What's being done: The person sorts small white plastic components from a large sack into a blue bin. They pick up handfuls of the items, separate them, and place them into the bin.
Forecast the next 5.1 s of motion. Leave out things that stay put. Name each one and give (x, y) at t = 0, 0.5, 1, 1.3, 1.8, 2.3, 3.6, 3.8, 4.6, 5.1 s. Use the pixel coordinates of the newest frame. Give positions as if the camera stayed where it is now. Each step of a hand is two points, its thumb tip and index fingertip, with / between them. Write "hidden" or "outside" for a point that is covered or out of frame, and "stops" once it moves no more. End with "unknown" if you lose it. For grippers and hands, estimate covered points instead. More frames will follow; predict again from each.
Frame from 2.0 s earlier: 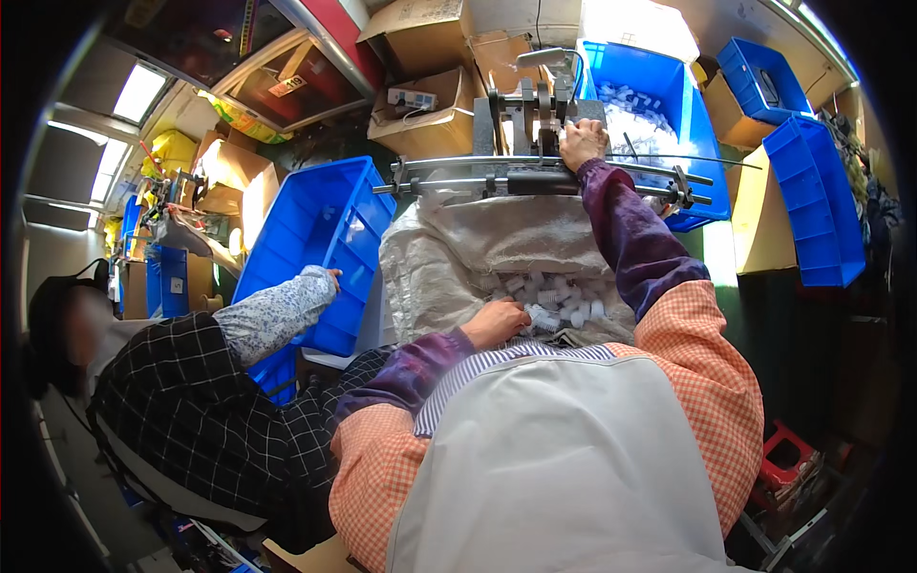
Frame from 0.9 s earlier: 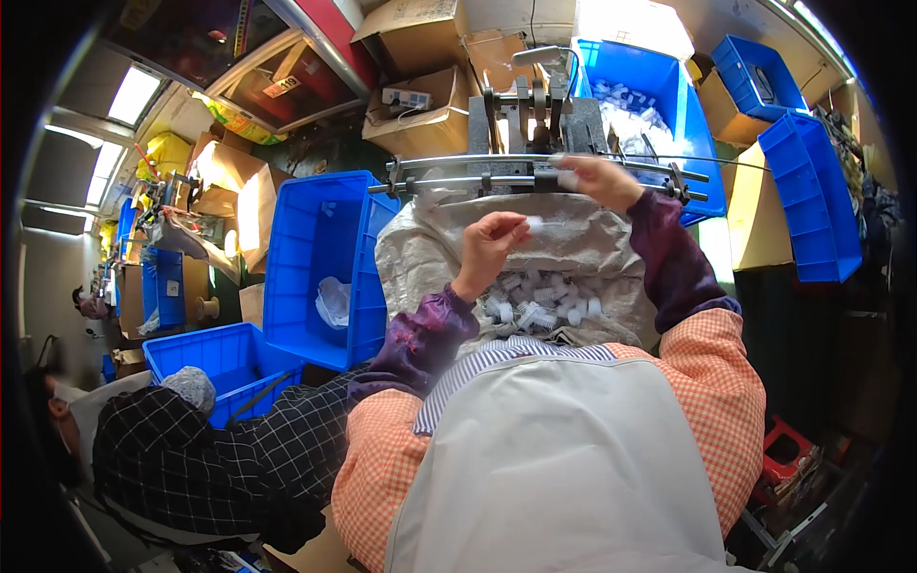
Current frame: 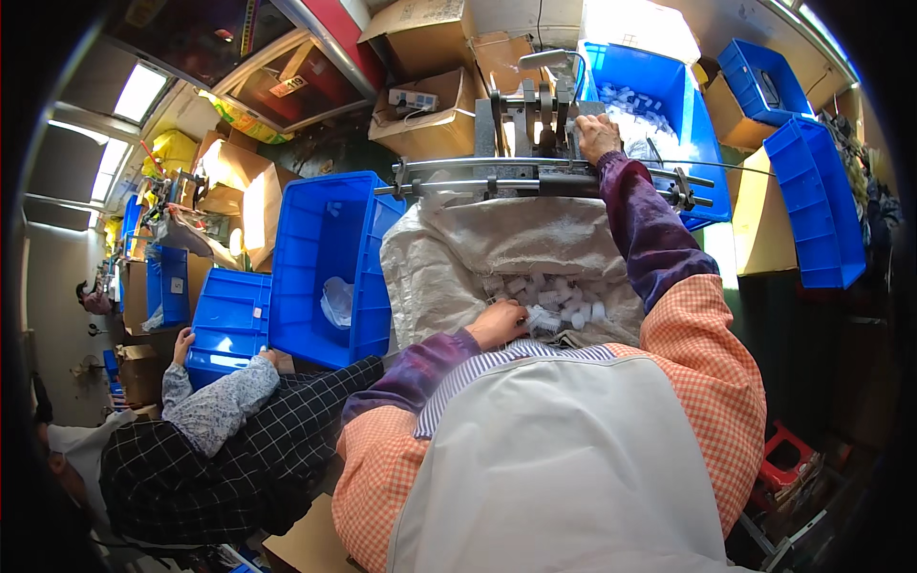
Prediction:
bunch of white plastic components: (576, 130) (579, 131) (580, 133) (558, 135) (599, 135) (612, 120) hidden hidden hidden hidden
bunch of white plastic components: hidden hidden hidden hidden (497, 272) (513, 276) (578, 130) (577, 129) (557, 133) (603, 131)
left hand: (523, 329)/(524, 318) (511, 317)/(519, 304) (497, 317)/(500, 298) (493, 300)/(500, 286) (495, 288)/(499, 273) (507, 277)/(512, 265) (522, 329)/(517, 320) (522, 320)/(516, 308) (510, 292)/(512, 288) (513, 282)/(518, 270)
right hand: (578, 129)/(579, 126) (578, 129)/(579, 124) (588, 142)/(595, 134) (556, 137)/(561, 131) (599, 136)/(599, 126) (622, 128)/(619, 119) (580, 132)/(581, 127) (579, 131)/(579, 126) (559, 137)/(563, 129) (602, 137)/(603, 131)

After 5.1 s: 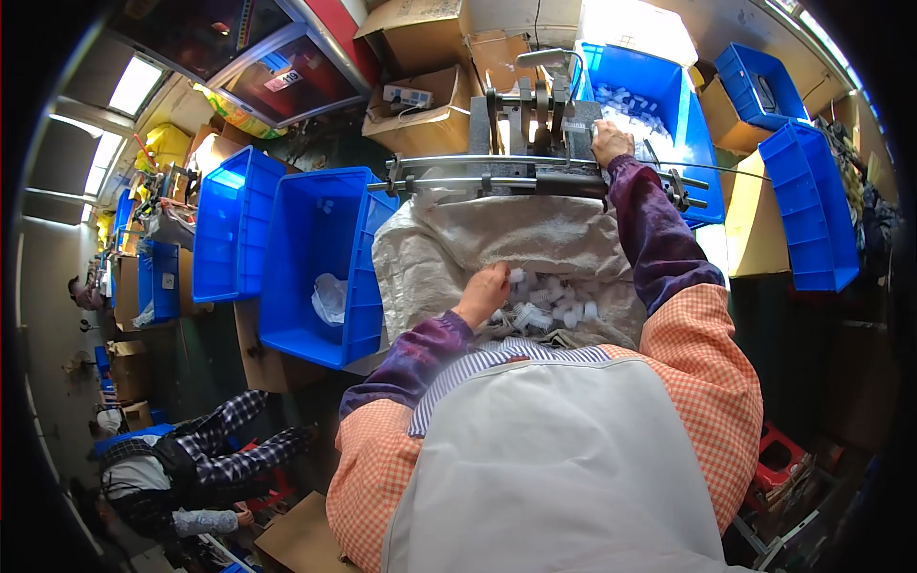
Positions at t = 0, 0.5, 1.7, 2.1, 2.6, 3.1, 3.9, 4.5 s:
bunch of white plastic components: (514, 275) (526, 239) (569, 130) (567, 128) (573, 130) (568, 136) hidden hidden
bunch of white plastic components: hidden hidden hidden hidden hidden hidden (542, 236) (572, 130)
left hand: (503, 281)/(508, 269) (525, 238)/(527, 224) (494, 322)/(500, 309) (490, 324)/(502, 317) (491, 318)/(504, 314) (487, 316)/(498, 311) (529, 245)/(530, 234) (509, 320)/(504, 314)
right hand: (594, 136)/(594, 130) (563, 191)/(555, 172) (573, 131)/(574, 126) (566, 128)/(567, 123) (577, 140)/(584, 132) (566, 139)/(572, 131) (555, 225)/(535, 216) (575, 131)/(574, 127)

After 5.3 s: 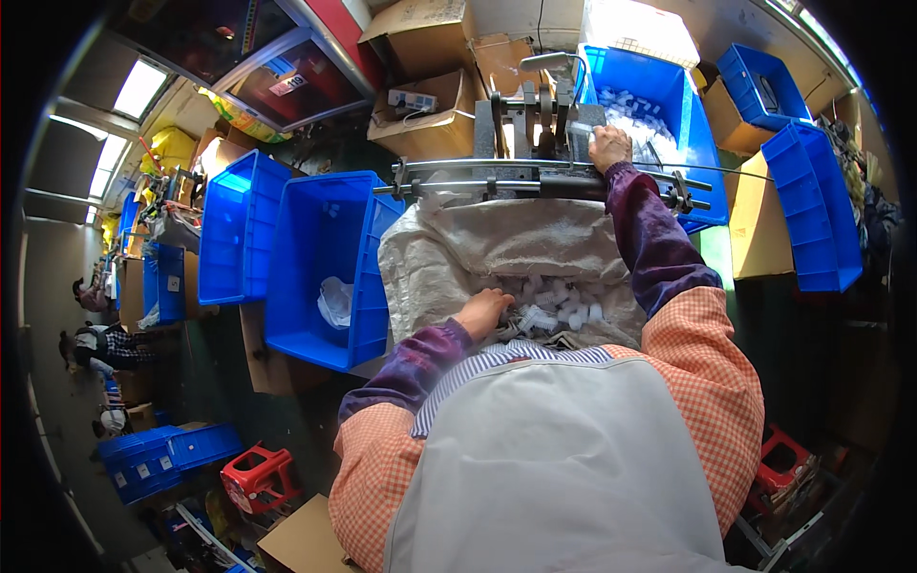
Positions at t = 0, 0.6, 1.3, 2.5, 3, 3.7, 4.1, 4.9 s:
bunch of white plastic components: (582, 130) (584, 128) (579, 131) (581, 130) (564, 136) (634, 128) hidden hidden
bunch of white plastic components: hidden hidden hidden hidden hidden (510, 262) (559, 177) (575, 130)
left hand: (495, 311)/(510, 302) (499, 306)/(513, 294) (499, 308)/(513, 297) (495, 303)/(506, 289) (498, 296)/(508, 286) (510, 267)/(510, 260) (524, 268)/(518, 255) (510, 314)/(507, 307)
right hand: (592, 141)/(597, 135) (584, 131)/(588, 125) (580, 132)/(583, 125) (588, 139)/(595, 132) (564, 140)/(568, 131) (614, 138)/(620, 120) (562, 179)/(557, 173) (578, 130)/(580, 125)

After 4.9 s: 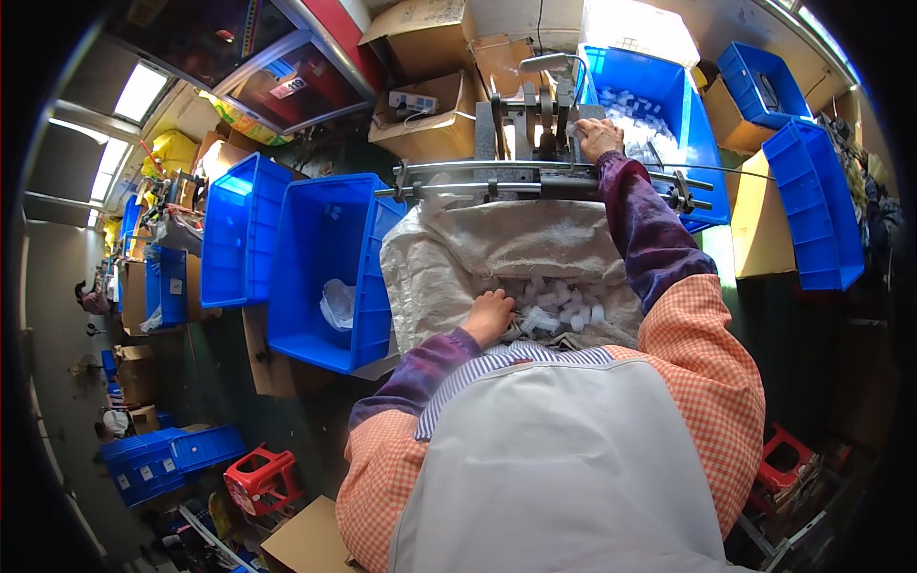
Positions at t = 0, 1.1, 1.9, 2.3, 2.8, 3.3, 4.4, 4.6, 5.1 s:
large woven sack: (513, 269) (513, 269) (513, 269) (513, 269) (531, 287) (533, 291) (511, 281) (512, 303) (537, 312)
bunch of white plastic components: (576, 132) (597, 136) hidden hidden hidden hidden hidden hidden hidden
left hand: (512, 316)/(509, 309) (512, 317)/(508, 308) (569, 250)/(576, 233) (558, 273)/(568, 270) (509, 349)/(498, 335) (457, 346)/(456, 337) (484, 347)/(490, 327) (476, 401)/(486, 380) (522, 337)/(524, 336)
right hand: (579, 132)/(580, 126) (597, 139)/(598, 133) (551, 253)/(566, 208) (545, 280)/(576, 237) (574, 350)/(580, 336) (614, 358)/(607, 352) (612, 276)/(601, 265) (618, 326)/(615, 318) (616, 394)/(609, 387)

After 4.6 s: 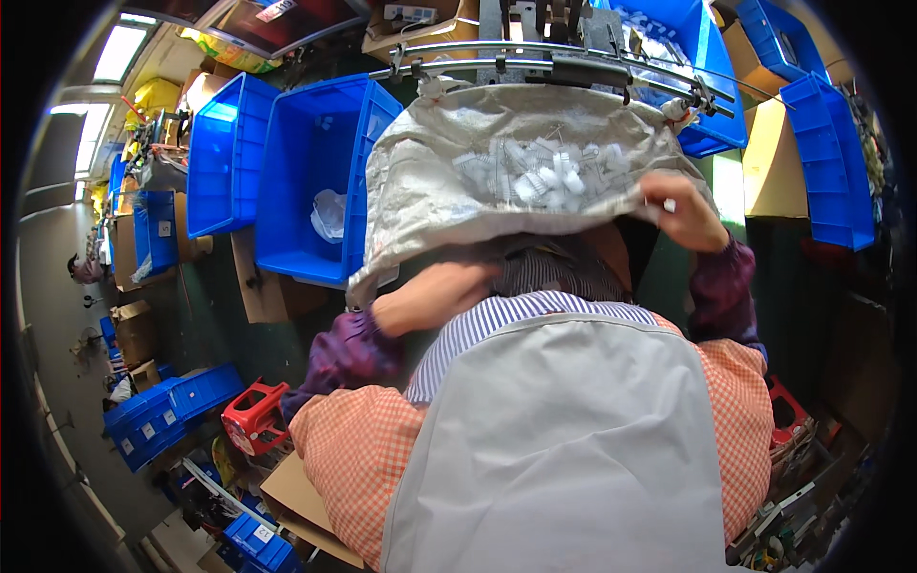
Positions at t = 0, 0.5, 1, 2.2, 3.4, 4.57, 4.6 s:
large woven sack: (527, 169) (556, 179) (531, 150) stops
bunch of white plastic components: hidden hidden hidden (557, 126) (593, 31) (606, 36) (612, 36)
bunch of white plastic components: hidden hidden hidden hidden (515, 105) (502, 87) (505, 86)
left hand: (482, 291)/(493, 267) (534, 222)/(535, 223) (537, 191)/(553, 177) (547, 114)/(549, 100) (519, 108)/(518, 93) (510, 88)/(503, 77) (514, 88)/(508, 77)
right hand: (646, 212)/(642, 201) (642, 290)/(634, 281) (613, 225)/(609, 193) (559, 130)/(545, 118) (595, 29)/(595, 25) (603, 39)/(606, 35) (607, 38)/(610, 35)

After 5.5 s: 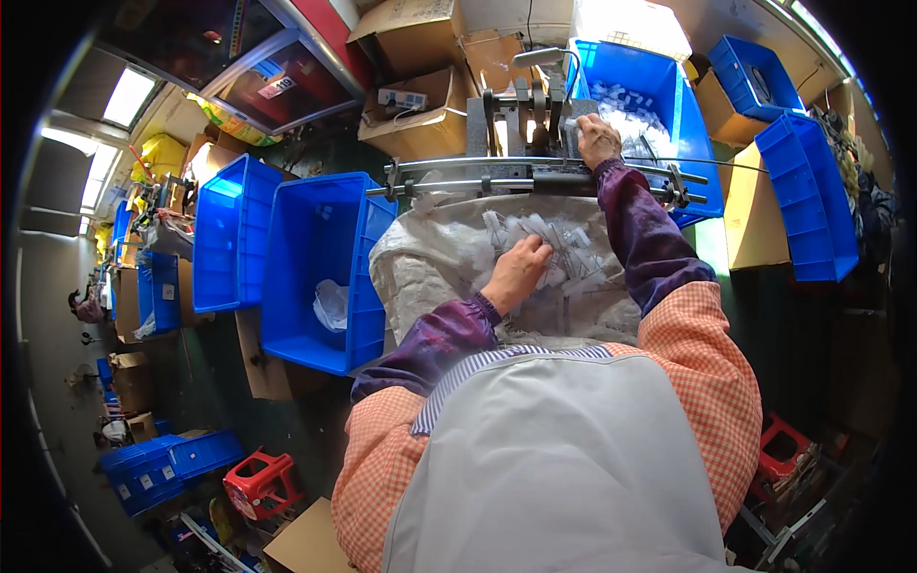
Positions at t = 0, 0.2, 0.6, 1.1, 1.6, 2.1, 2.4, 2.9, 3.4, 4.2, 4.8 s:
bunch of white plastic components: hidden (536, 240) (521, 239) (518, 234) (519, 234) (517, 235) (518, 234) (513, 225) (514, 221) (558, 183) (570, 128)
left hand: (545, 267)/(549, 248) (535, 252)/(539, 237) (521, 248)/(525, 235) (514, 241)/(523, 227) (516, 241)/(522, 227) (516, 242)/(522, 229) (517, 242)/(522, 230) (514, 229)/(515, 215) (515, 228)/(511, 213) (549, 216)/(542, 193) (515, 238)/(523, 228)
right hand: (581, 131)/(579, 124) (577, 130)/(577, 124) (575, 129)/(576, 124) (568, 129)/(571, 123) (573, 128)/(575, 122) (572, 129)/(572, 123) (574, 128)/(578, 123) (567, 138)/(573, 132) (577, 137)/(580, 129) (567, 184)/(557, 175) (572, 129)/(574, 126)

